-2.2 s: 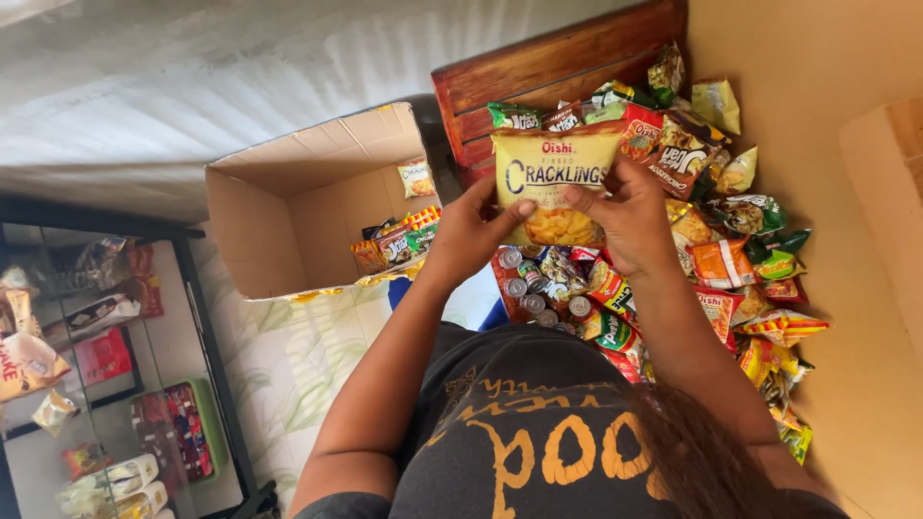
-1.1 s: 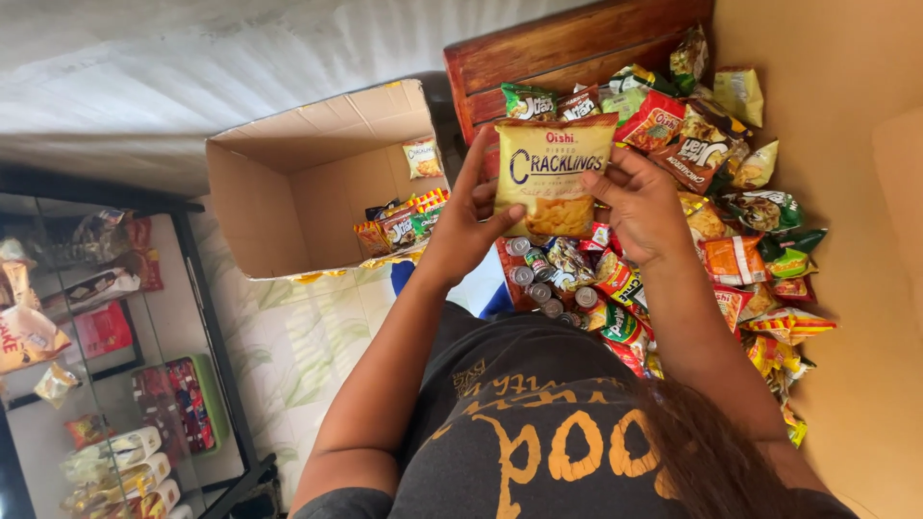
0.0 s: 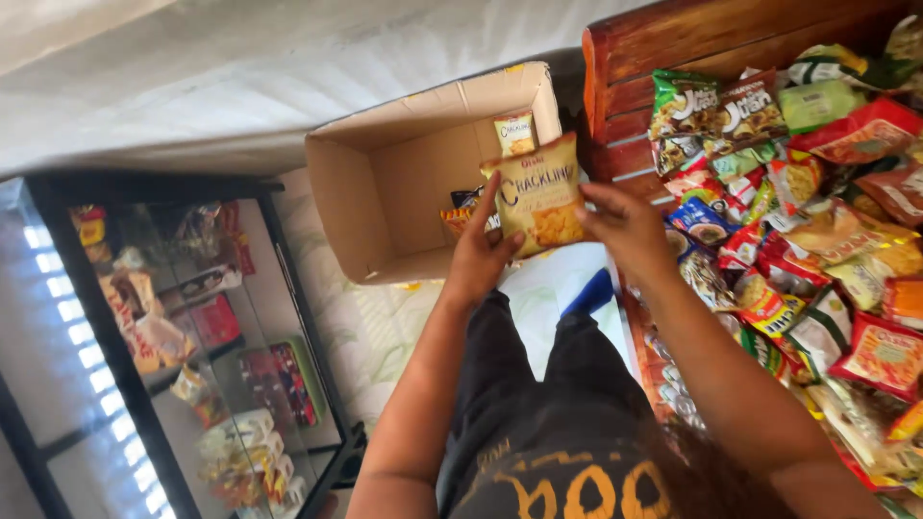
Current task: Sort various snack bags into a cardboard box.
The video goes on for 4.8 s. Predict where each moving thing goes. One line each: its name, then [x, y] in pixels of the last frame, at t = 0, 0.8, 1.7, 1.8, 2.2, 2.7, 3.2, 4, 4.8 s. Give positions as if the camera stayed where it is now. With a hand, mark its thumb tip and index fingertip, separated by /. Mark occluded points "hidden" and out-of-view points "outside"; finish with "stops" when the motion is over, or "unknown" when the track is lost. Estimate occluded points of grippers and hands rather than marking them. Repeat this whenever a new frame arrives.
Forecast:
yellow Oishi Cracklings bag: [538, 196] [523, 168] [525, 157] stops
green Mang Juan chicharron bag: [684, 112] [684, 112] [684, 112] [684, 112] [759, 87] outside outside [917, 337] [830, 350]
left hand: [523, 240]/[498, 171] [508, 192]/[504, 174] [553, 168]/[554, 161] [599, 156]/[594, 149] [689, 116]/[667, 108] [811, 161]/[765, 121] [836, 200]/[818, 180] [749, 179]/[744, 165] [692, 227]/[693, 223]
right hand: [581, 209]/[583, 186] [546, 183]/[544, 169] [566, 176]/[566, 159] [626, 171]/[631, 156] [774, 188]/[778, 178] [823, 186]/[826, 171] [894, 259]/[893, 230] outside [865, 271]/[900, 263]

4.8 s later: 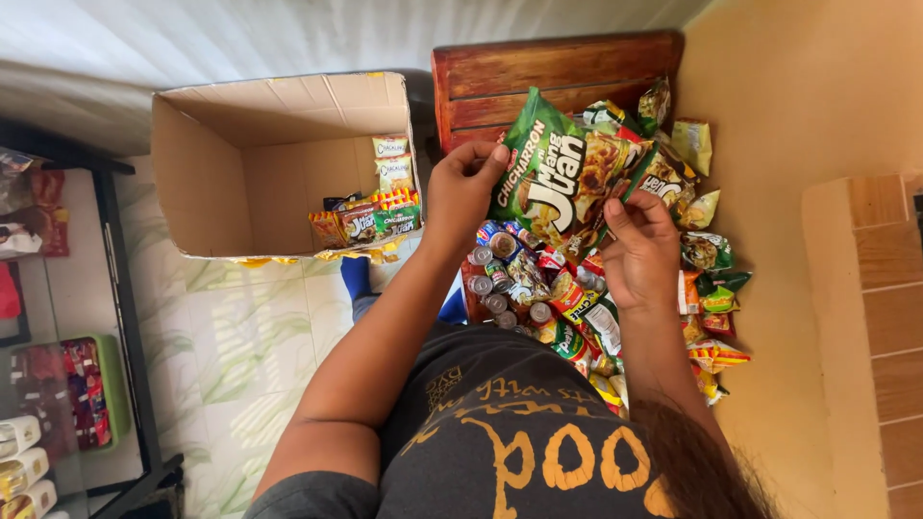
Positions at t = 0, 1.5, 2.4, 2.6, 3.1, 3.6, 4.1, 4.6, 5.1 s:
green Mang Juan chicharron bag: [562, 173] [558, 179] [565, 184] [562, 180] [567, 182] [545, 172] [562, 156] [574, 156] [555, 185]
left hand: [505, 151]/[509, 155] [505, 148]/[510, 133] [517, 140]/[523, 122] [517, 134]/[518, 119] [519, 133]/[526, 117] [494, 125]/[504, 108] [499, 151]/[504, 159] [509, 149]/[512, 149] [518, 161]/[516, 157]
right hand: [613, 206]/[631, 199] [628, 182]/[642, 178] [648, 170]/[650, 165] [645, 168]/[649, 163] [652, 164]/[658, 161] [596, 191]/[598, 175] [623, 175]/[620, 174] [631, 165]/[632, 167] [636, 175]/[674, 127]

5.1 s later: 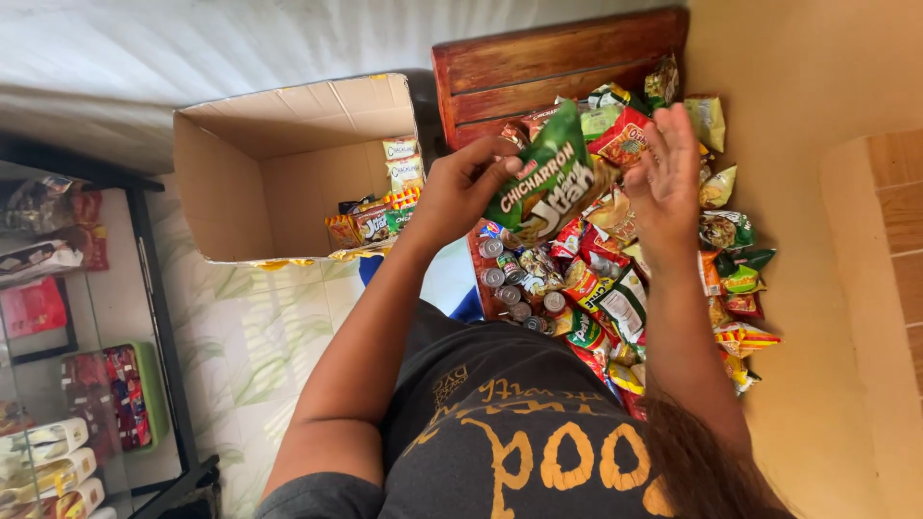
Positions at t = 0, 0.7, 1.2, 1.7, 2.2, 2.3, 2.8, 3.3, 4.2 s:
green Mang Juan chicharron bag: [552, 180] [558, 170] [559, 169] [538, 168] [517, 178] [517, 179] [508, 189] [506, 192] [500, 175]
left hand: [514, 159]/[512, 155] [539, 197]/[515, 137] [538, 197]/[517, 144] [516, 182]/[500, 153] [486, 171]/[484, 158] [486, 172]/[484, 158] [482, 167]/[484, 162] [478, 170]/[471, 152] [459, 146]/[460, 141]
right hand: [634, 163]/[670, 111] [570, 189]/[587, 145] [570, 190]/[574, 157] [571, 189]/[562, 168] [557, 189]/[551, 167] [557, 188]/[551, 169] [544, 196]/[544, 180] [541, 194]/[538, 180] [534, 194]/[532, 182]

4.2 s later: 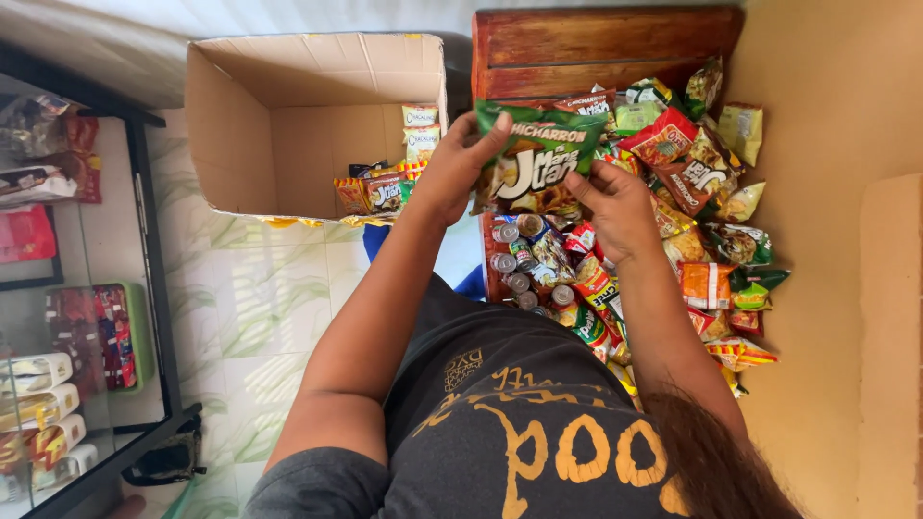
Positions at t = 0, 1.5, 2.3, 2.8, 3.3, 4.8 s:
green Mang Juan chicharron bag: [537, 156] [434, 108] [431, 146] [442, 100] stops
brown Mang Juan chicharron bag: [587, 108] [587, 108] [587, 108] [587, 108] [587, 108] [692, 151]
left hand: [502, 119]/[501, 114] [411, 127]/[392, 112] [409, 168]/[409, 158] [419, 126]/[409, 125] [449, 125]/[446, 120] [649, 124]/[646, 115]
right hand: [570, 179]/[568, 166] [459, 126]/[464, 113] [443, 154]/[459, 142] [447, 131]/[463, 120] [505, 144]/[516, 134] [721, 171]/[735, 166]

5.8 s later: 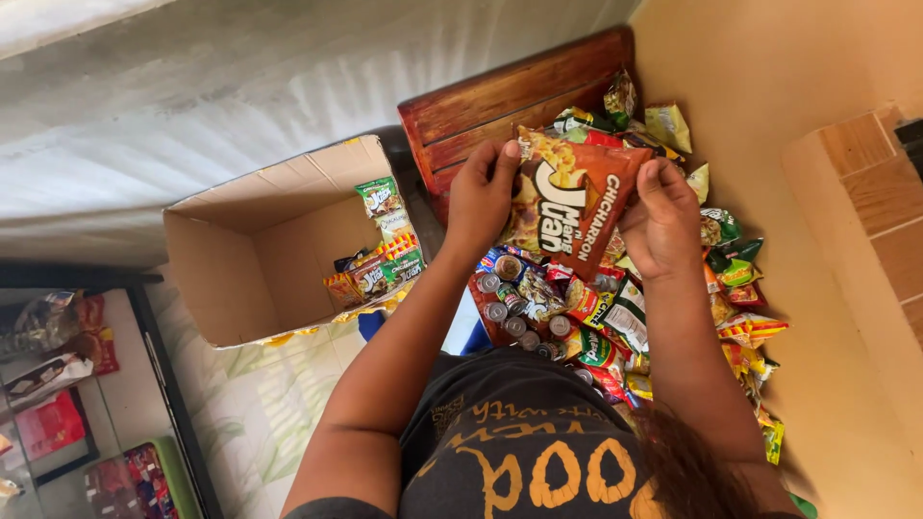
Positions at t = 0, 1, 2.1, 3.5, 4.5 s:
brown Mang Juan chicharron bag: [571, 199] [523, 188] [510, 212] [479, 215] [476, 233]
left hand: [519, 148]/[524, 167] [435, 160]/[458, 170] [497, 218]/[489, 189] [438, 193]/[434, 178] [436, 190]/[435, 190]
right hand: [646, 166]/[637, 158] [592, 183]/[575, 185] [520, 173]/[518, 169] [504, 213]/[504, 203] [490, 219]/[494, 217]

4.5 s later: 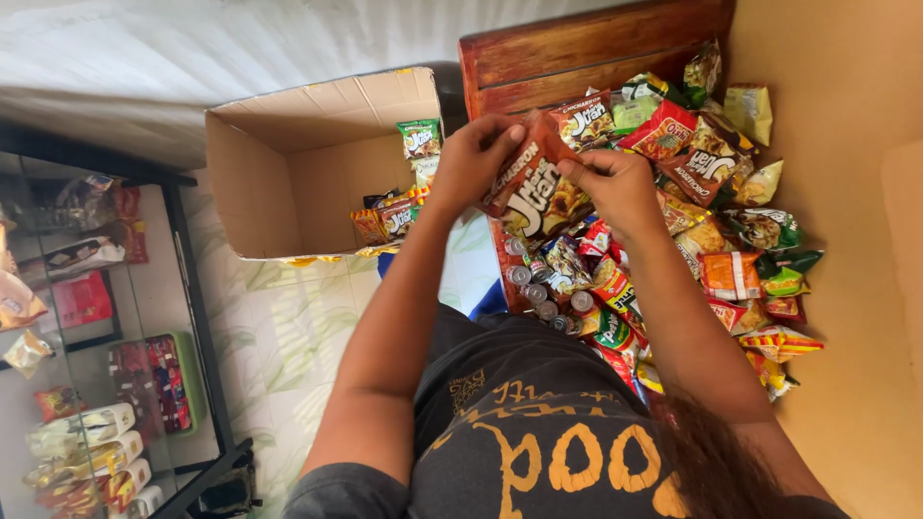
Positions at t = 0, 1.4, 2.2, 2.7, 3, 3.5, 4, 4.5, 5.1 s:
brown Mang Juan chicharron bag: [534, 182] [535, 155] [538, 177] [545, 167] [531, 165] [528, 166] [503, 166] [414, 183] [360, 175]
left hand: [512, 123]/[509, 123] [477, 150]/[476, 154] [507, 159]/[505, 153] [506, 177]/[483, 124] [504, 176]/[495, 146] [486, 169]/[492, 160] [451, 173]/[447, 157] [373, 166]/[346, 148] [331, 199]/[332, 141]
right hand: [559, 169]/[562, 168] [582, 177]/[580, 167] [579, 178]/[606, 114] [572, 180]/[574, 150] [572, 173]/[571, 148] [567, 166]/[565, 154] [541, 173]/[540, 157] [449, 191]/[455, 168] [401, 197]/[405, 154]

